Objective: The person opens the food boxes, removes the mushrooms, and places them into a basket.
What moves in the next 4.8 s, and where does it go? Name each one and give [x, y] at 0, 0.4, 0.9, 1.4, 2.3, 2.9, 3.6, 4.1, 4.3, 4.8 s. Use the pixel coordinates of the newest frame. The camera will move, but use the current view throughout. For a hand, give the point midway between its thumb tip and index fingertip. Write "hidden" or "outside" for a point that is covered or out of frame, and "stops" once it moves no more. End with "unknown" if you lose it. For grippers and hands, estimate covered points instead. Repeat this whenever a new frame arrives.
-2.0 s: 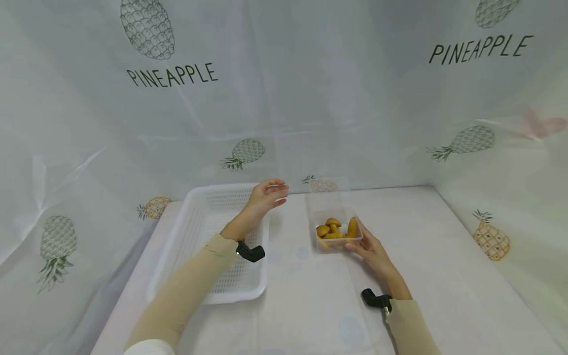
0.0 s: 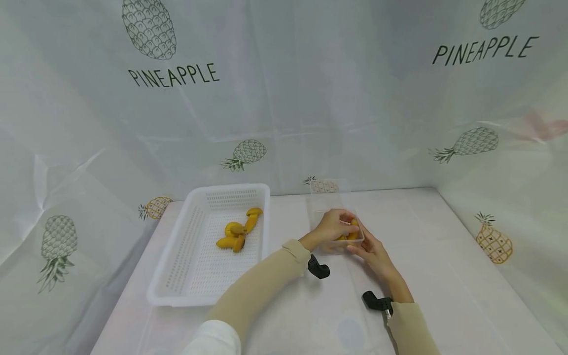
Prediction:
yellow mushroom: [352, 233] [352, 231] [352, 230] [348, 222] [331, 199] [295, 194] [249, 206] [235, 220] [233, 225] [234, 281]
left hand: [362, 226] [362, 227] [362, 225] [355, 212] [330, 185] [292, 180] [249, 192] [236, 207] [236, 212] [240, 210]

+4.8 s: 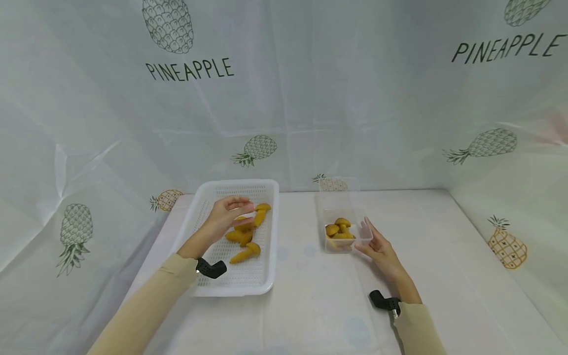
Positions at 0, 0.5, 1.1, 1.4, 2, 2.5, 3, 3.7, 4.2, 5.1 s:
yellow mushroom: [343, 237] [343, 237] [343, 237] [343, 237] [343, 237] [343, 237] [343, 238] [344, 237] [344, 234] [342, 224]
left hand: [250, 205] [278, 200] [327, 202] [344, 209] [359, 225] [357, 235] [357, 240] [357, 239] [358, 231] [352, 213]

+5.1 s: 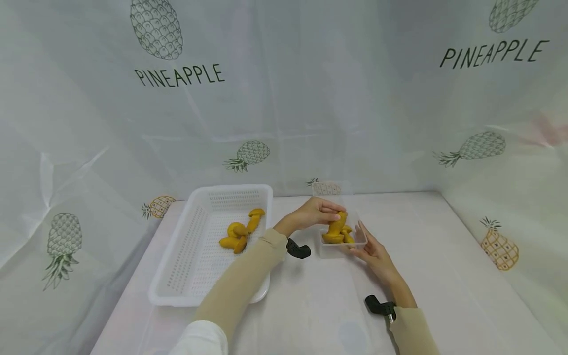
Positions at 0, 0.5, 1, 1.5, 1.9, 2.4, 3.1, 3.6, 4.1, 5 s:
yellow mushroom: [335, 228] [325, 218] [300, 205] [257, 199] [234, 207] [222, 223] [213, 276] stops
left hand: [345, 217] [331, 203] [300, 189] [252, 184] [227, 194] [216, 211] [220, 212] [252, 204] [296, 201] [344, 218]

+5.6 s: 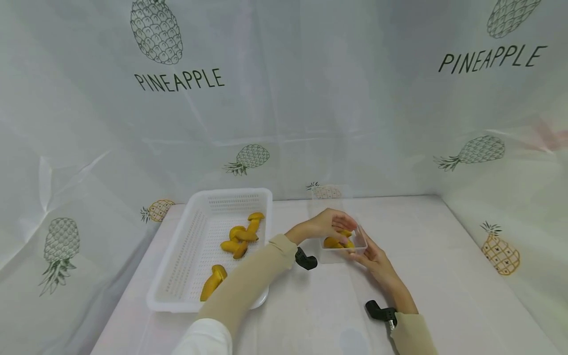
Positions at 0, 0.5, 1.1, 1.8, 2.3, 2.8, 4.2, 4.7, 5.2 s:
yellow mushroom: [347, 240] [347, 240] [346, 239] [350, 238] [349, 235] [345, 228] [318, 208] [286, 207] [249, 216]
left hand: [356, 237] [358, 244] [357, 248] [360, 243] [361, 237] [356, 223] [318, 195] [284, 192] [246, 203]

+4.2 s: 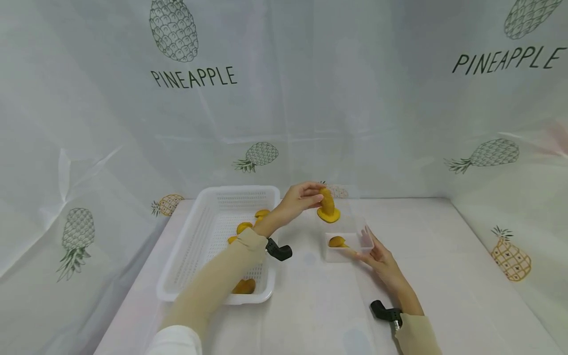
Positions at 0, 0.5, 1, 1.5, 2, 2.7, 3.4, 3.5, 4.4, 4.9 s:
yellow mushroom: [328, 206] [296, 203] [260, 212] [242, 229] [244, 240] [236, 258] stops
left hand: [326, 193] [293, 190] [255, 199] [239, 217] [240, 225] [253, 214] [306, 206] [314, 208] [349, 230] [356, 240]

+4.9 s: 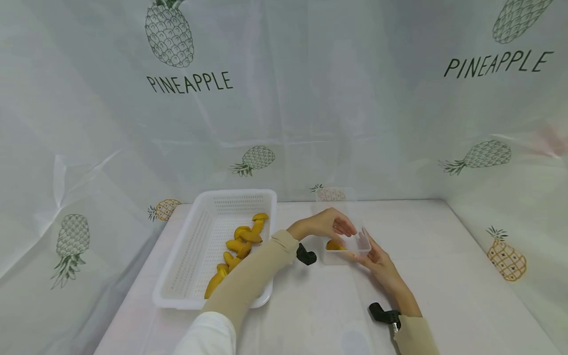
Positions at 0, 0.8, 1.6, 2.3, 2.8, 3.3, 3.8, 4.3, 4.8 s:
yellow mushroom: [335, 246] [335, 246] [334, 246] [339, 245] [345, 244] [343, 230] [335, 218] [313, 206] [284, 204]
left hand: [353, 242] [362, 249] [358, 257] [361, 252] [363, 246] [359, 227] [348, 214] [322, 199] [291, 194]

